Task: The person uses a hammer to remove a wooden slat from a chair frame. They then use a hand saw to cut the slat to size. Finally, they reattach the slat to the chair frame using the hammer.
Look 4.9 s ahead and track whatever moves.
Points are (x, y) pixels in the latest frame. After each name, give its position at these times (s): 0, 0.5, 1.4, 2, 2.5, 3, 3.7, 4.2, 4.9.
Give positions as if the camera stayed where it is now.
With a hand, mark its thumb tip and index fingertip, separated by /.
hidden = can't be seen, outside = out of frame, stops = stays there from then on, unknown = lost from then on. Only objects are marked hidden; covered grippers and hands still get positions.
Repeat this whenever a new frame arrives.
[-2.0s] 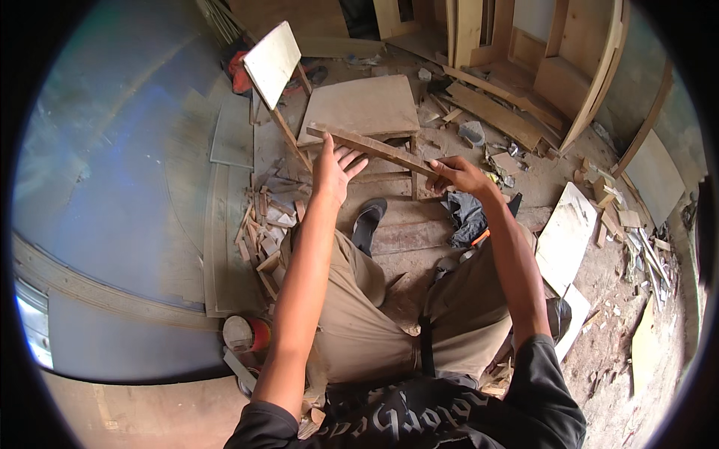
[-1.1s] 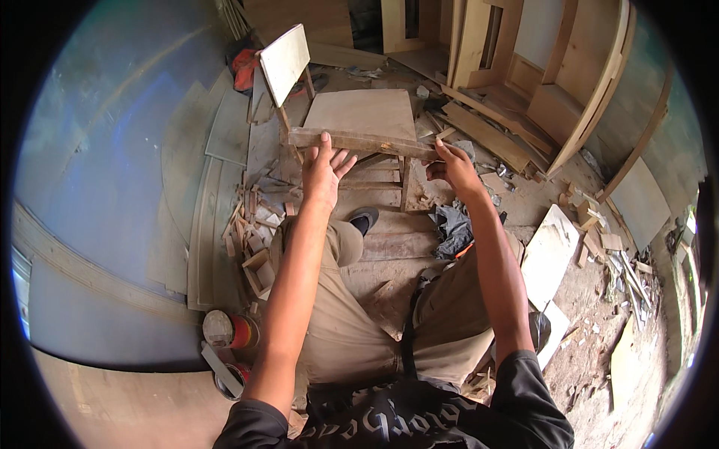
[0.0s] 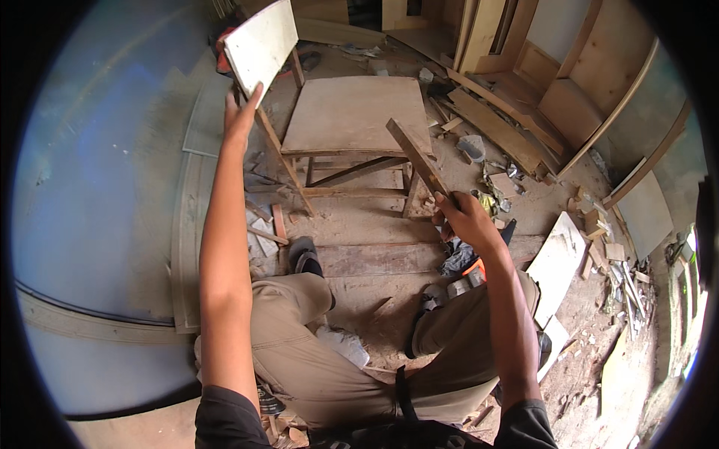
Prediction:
wooden slat: (420, 163) (444, 126) (496, 104) (490, 116) (475, 114) (445, 60) (323, 71) (354, 70) (353, 72)
wooden chair: (343, 121) (355, 126) (351, 162) (343, 172) (343, 161) (345, 165) (334, 158) (358, 146) (365, 151)
left hand: (261, 82)/(241, 86) (324, 66)/(298, 56) (349, 85)/(351, 71) (220, 133)/(250, 147) (221, 165)/(252, 160) (212, 140)/(228, 128) (266, 88)/(210, 59) (274, 96)/(255, 74) (263, 101)/(246, 79)
right hand: (439, 195)/(442, 213) (448, 167)/(450, 190) (440, 166)/(466, 160) (447, 172)/(455, 169) (441, 158)/(447, 152) (457, 141)/(481, 114) (399, 75)/(397, 45) (414, 90)/(482, 54) (450, 77)/(469, 60)

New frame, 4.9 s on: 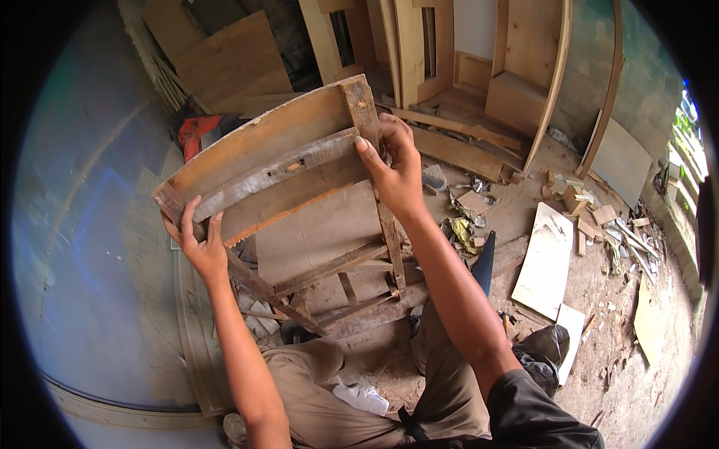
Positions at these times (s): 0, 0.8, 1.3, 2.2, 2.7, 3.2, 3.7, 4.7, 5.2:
wooden slat: (277, 172) (268, 174) (386, 218) (425, 261) (287, 220) (277, 200) (327, 209) (279, 181) (286, 177)
wooden chair: (315, 230) (328, 233) (308, 235) (308, 235) (308, 235) (307, 246) (291, 240) (295, 244) (302, 242)
claw hammer with wooden handle: hidden hidden (507, 328) (507, 328) (501, 221) (379, 137) (371, 134) (396, 143) (398, 133)
left hand: (218, 212)/(199, 198) (342, 157)/(345, 131) (387, 227)/(385, 199) (455, 272)/(476, 251) (351, 203)/(361, 175) (333, 176)/(342, 149) (342, 254)/(306, 216) (249, 200)/(254, 179) (249, 203)/(253, 179)
right hand: (356, 146)/(371, 120) (368, 138)/(385, 113) (455, 272)/(460, 279) (497, 322)/(501, 324) (471, 244)/(480, 244) (354, 162)/(370, 166) (345, 158)/(358, 157) (364, 154)/(375, 153) (367, 158)/(381, 151)

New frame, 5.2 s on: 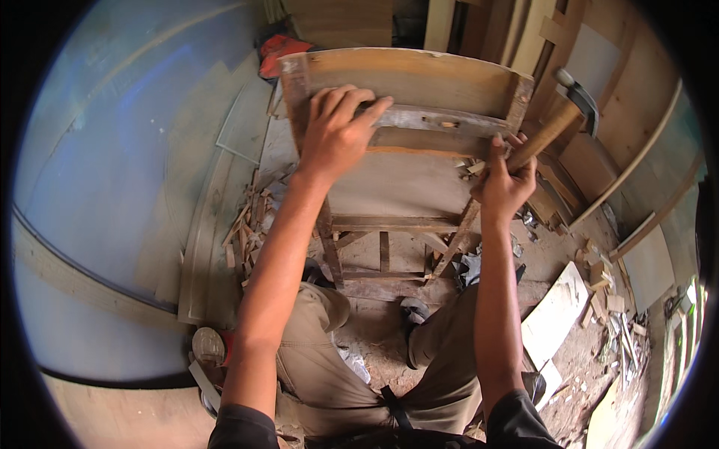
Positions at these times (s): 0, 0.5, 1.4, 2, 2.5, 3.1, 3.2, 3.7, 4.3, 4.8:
wooden chair: (399, 185) (412, 188) (420, 182) (415, 185) (408, 184) stops
claw hammer with wooden handle: (541, 137) (540, 132) (506, 217) (510, 198) (496, 196) (451, 234) (451, 225) (475, 203) (476, 197) (483, 210)
left hand: (365, 123)/(389, 103) (445, 134)/(466, 112) (441, 131)/(460, 110) (440, 132)/(453, 110) (425, 128)/(430, 106) (413, 128)/(422, 106) (412, 127)/(422, 106) (412, 128)/(423, 105) (406, 125)/(420, 104) (390, 123)/(401, 100)
right hand: (495, 142)/(505, 142) (497, 145)/(502, 145) (476, 216)/(487, 206) (480, 211)/(488, 209) (470, 213)/(475, 216) (462, 221)/(441, 229) (465, 209)/(447, 213) (480, 183)/(470, 201) (482, 177)/(473, 196) (490, 191)/(480, 210)

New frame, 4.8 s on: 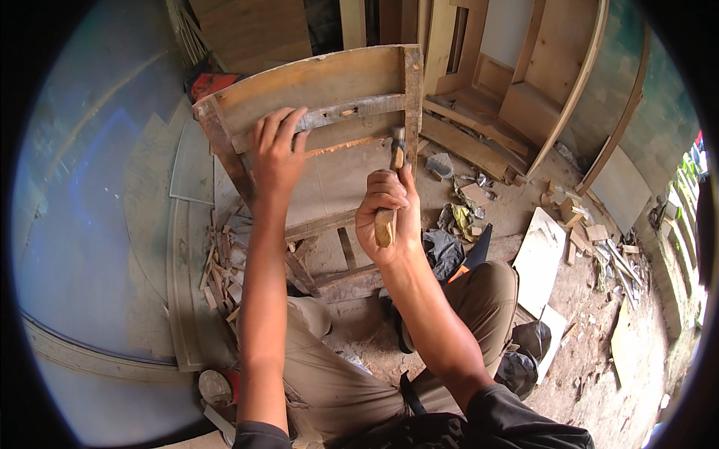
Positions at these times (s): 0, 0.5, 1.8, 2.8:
wooden slat: (320, 117) (320, 115) (328, 119) (332, 125)
wooden chair: (334, 180) (333, 179) (318, 190) (312, 200)
claw hammer with wooden handle: (392, 182) (393, 175) (277, 159) (284, 162)
left hand: (304, 132)/(305, 109) (297, 132)/(301, 111) (259, 144)/(240, 137) (264, 147)/(241, 145)
right hand: (407, 163)/(399, 183) (406, 156)/(401, 178) (284, 185)/(292, 177) (290, 176)/(304, 174)

